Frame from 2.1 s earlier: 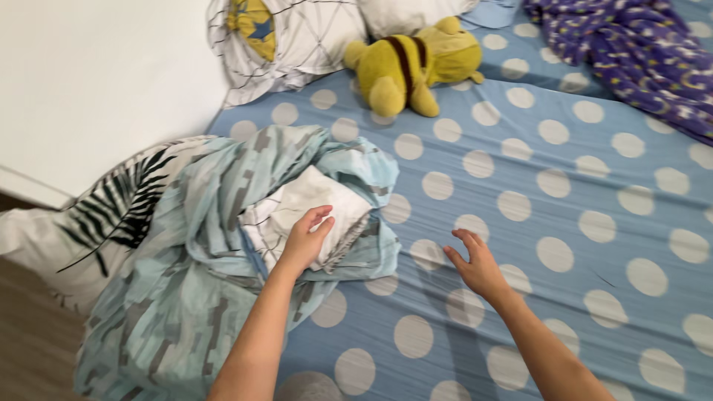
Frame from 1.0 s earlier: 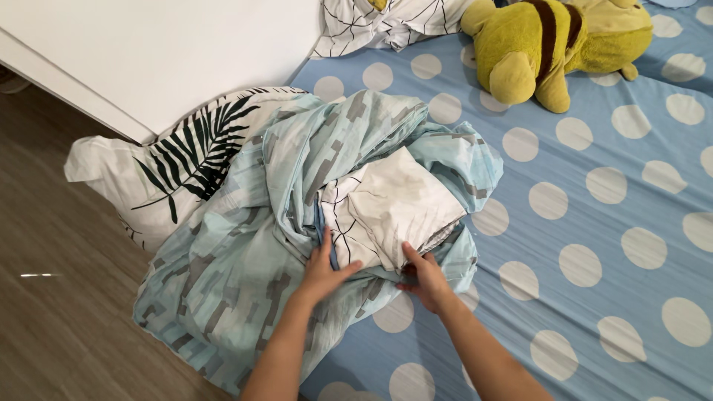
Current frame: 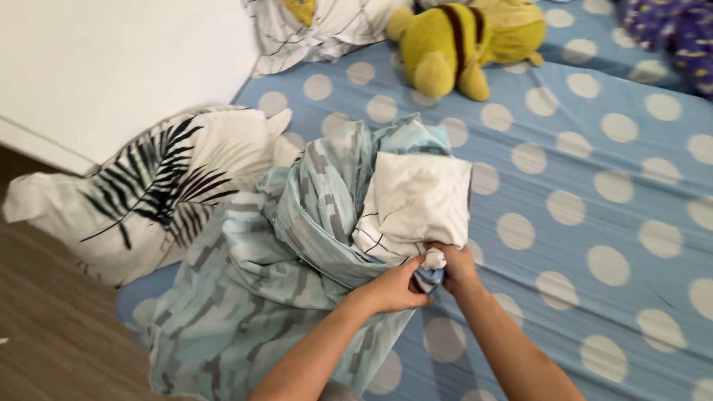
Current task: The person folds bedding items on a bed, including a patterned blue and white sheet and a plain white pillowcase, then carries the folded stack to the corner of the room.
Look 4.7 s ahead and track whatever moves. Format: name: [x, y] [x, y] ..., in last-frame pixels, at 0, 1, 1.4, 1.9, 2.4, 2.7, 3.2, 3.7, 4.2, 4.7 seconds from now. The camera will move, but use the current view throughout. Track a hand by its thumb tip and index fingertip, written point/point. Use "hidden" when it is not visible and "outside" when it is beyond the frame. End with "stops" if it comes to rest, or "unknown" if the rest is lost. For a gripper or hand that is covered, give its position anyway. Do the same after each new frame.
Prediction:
light blue and gray patterned sheet: [295, 256] [477, 270] [492, 270] stops
stack of folded white and blue pillowcases: [416, 207] [591, 272] [584, 281] [573, 283] [581, 277] [582, 276] [583, 265] [633, 285] outside outside
left hand: [428, 304]/[426, 258] [532, 303]/[535, 274] [514, 267]/[510, 249] [498, 272]/[487, 249] [508, 272]/[497, 270] [514, 253]/[515, 270] [553, 268]/[543, 277] [567, 269]/[565, 263] [559, 301]/[556, 296] [531, 283]/[530, 280]
right hand: [430, 245]/[434, 235] [592, 314]/[608, 314] [604, 318]/[630, 294] [568, 313]/[565, 288] [550, 307]/[547, 284] [532, 311]/[536, 289] [538, 305]/[588, 270] [667, 343]/[667, 304] outside [604, 335]/[603, 317]

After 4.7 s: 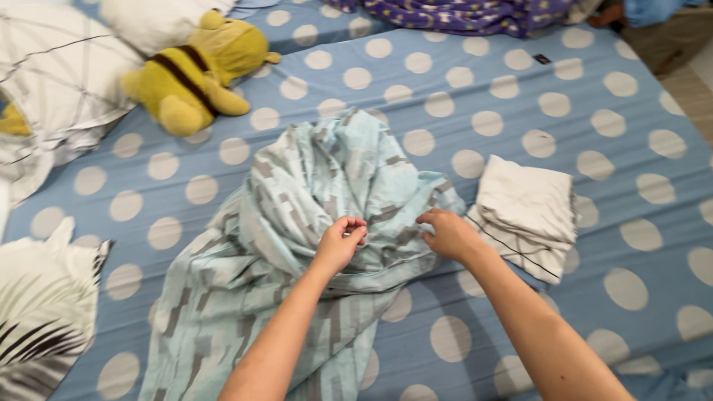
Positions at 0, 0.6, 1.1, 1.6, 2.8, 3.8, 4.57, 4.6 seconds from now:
light blue and gray patterned sheet: [301, 239] [301, 239] [290, 262] [312, 230] [331, 226] [294, 54] hidden hidden
left hand: [363, 230]/[364, 227] [248, 227]/[251, 223] [254, 284]/[231, 237] [295, 249]/[296, 244] [270, 201]/[261, 203] [29, 69]/[72, 81] unknown
right hand: [423, 235]/[418, 221] [341, 241]/[337, 232] [305, 254]/[296, 253] [300, 267]/[291, 230] [350, 217]/[339, 183] [600, 31]/[579, 30] outside outside

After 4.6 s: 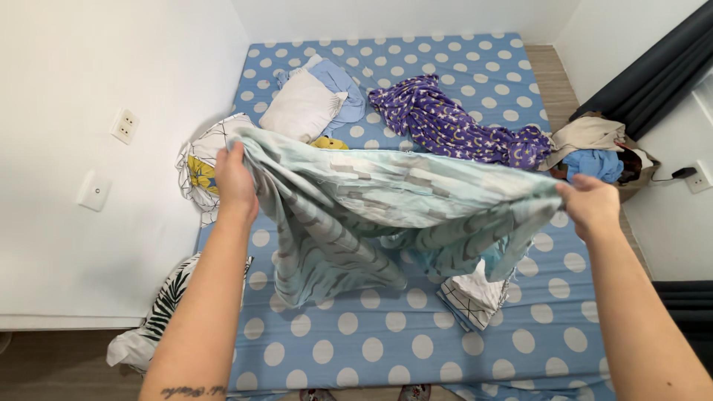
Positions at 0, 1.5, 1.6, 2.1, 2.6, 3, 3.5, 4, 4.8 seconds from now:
light blue and gray patterned sheet: [384, 206] [466, 261] [476, 253] [452, 248] [416, 242] [407, 245] [450, 257] [429, 243] [366, 208]
left hand: [237, 143]/[245, 139] [413, 244]/[415, 243] [427, 248]/[420, 247] [435, 221]/[440, 222] [412, 155]/[444, 163] [369, 172]/[388, 180] [445, 282]/[435, 278] [389, 209]/[403, 214] [332, 138]/[351, 131]
right hand: [558, 185]/[572, 176] [582, 157]/[562, 157] [600, 154]/[574, 158] [531, 201]/[534, 184] [447, 273]/[448, 243] [463, 231]/[448, 217] [475, 175]/[459, 165] [521, 181]/[512, 177] [410, 276]/[404, 254]

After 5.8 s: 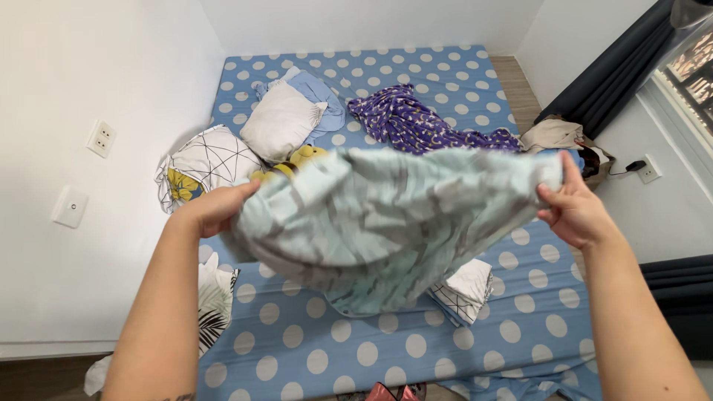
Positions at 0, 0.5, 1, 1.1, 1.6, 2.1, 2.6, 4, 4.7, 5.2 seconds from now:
light blue and gray patterned sheet: [384, 223] [368, 246] [372, 250] [367, 253] [371, 268] [366, 226] [367, 150] [375, 274] [386, 251] [411, 269]
left hand: [259, 181]/[269, 193] [253, 161]/[276, 162] [218, 225]/[216, 219] [196, 227]/[189, 222] [200, 226]/[210, 229] [230, 175]/[240, 152] [190, 141]/[205, 117] [194, 233]/[202, 237] [316, 188]/[309, 178] [433, 225]/[449, 204]
right hand: [547, 183]/[553, 153] [532, 188]/[519, 185] [537, 219]/[552, 213] [536, 231]/[555, 227] [533, 254]/[553, 264] [485, 171]/[459, 169] [562, 123]/[535, 110] [553, 261]/[548, 253] [516, 206]/[503, 196] [441, 239]/[433, 197]

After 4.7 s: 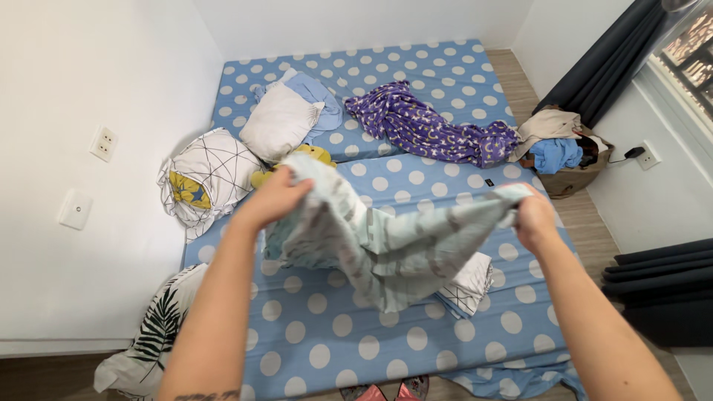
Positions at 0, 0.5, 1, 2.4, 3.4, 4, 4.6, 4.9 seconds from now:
light blue and gray patterned sheet: [384, 245] [408, 262] [409, 259] [384, 218] [389, 254] [399, 238] [395, 247] [382, 261]
left hand: [311, 184]/[304, 173] [428, 218]/[445, 197] [410, 213]/[424, 184] [162, 182]/[162, 185] [155, 203]/[155, 211] [248, 179]/[252, 182] [365, 226]/[373, 228] [368, 243]/[375, 245]
right hand: [515, 196]/[502, 186] [439, 231]/[430, 190] [462, 222]/[448, 208] [663, 207]/[657, 213] [642, 209]/[660, 213] [555, 190]/[556, 193] [434, 226]/[439, 218] [400, 247]/[405, 228]

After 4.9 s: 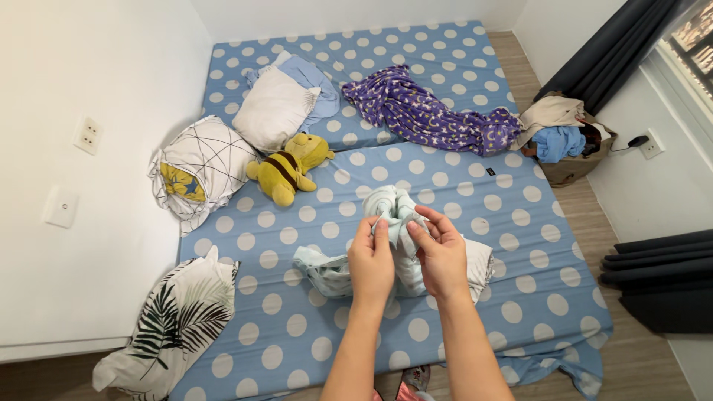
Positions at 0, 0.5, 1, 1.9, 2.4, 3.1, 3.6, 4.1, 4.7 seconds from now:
light blue and gray patterned sheet: [396, 239] [386, 258] [397, 274] [398, 288] [405, 278] [417, 268] [413, 271] [405, 279] [415, 263]
left hand: [382, 221]/[389, 223] [410, 246]/[391, 226] [380, 230]/[383, 221] [382, 232]/[383, 226] [384, 238]/[381, 229] [383, 244]/[387, 223] [382, 231]/[380, 219] [405, 232]/[402, 223] [399, 225]/[403, 218]
right hand: [413, 226]/[417, 207] [428, 228]/[412, 219] [432, 239]/[423, 230] [406, 239]/[399, 244] [439, 229]/[439, 218] [448, 219]/[454, 211] [435, 235]/[424, 225] [400, 260]/[408, 223] [465, 215]/[454, 214]

